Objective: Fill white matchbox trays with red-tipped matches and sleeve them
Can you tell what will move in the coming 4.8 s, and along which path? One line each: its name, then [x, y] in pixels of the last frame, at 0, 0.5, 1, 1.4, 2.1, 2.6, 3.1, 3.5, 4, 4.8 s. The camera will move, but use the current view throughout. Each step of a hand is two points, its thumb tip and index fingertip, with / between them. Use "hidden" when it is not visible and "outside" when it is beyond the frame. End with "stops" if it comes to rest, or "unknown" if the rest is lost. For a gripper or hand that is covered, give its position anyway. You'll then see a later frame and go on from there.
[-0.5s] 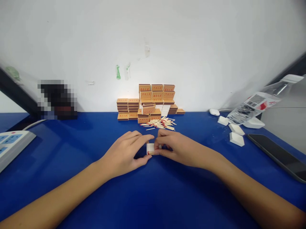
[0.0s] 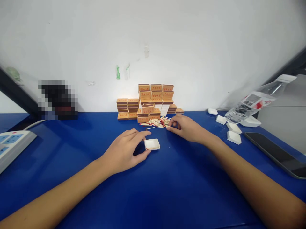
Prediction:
bunch of red-tipped matches: [165, 125] [166, 128] [152, 147] [152, 148] [151, 147] [151, 147] [151, 147] [151, 147] [151, 147] hidden
bunch of red-tipped matches: hidden hidden hidden hidden hidden [162, 122] [162, 123] [162, 124] [154, 140] [153, 146]
right hand: [168, 128]/[171, 128] [169, 128]/[172, 131] [158, 144]/[156, 147] [157, 144]/[157, 146] [157, 141]/[159, 145] [165, 128]/[166, 128] [164, 127]/[166, 130] [165, 128]/[166, 131] [156, 139]/[159, 143] [153, 145]/[151, 147]

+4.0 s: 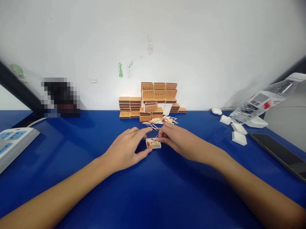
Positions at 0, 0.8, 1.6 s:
bunch of red-tipped matches: [156, 139] [155, 145] [155, 144]
right hand: [159, 137]/[161, 142] [155, 144]/[154, 146] [159, 142]/[158, 144]

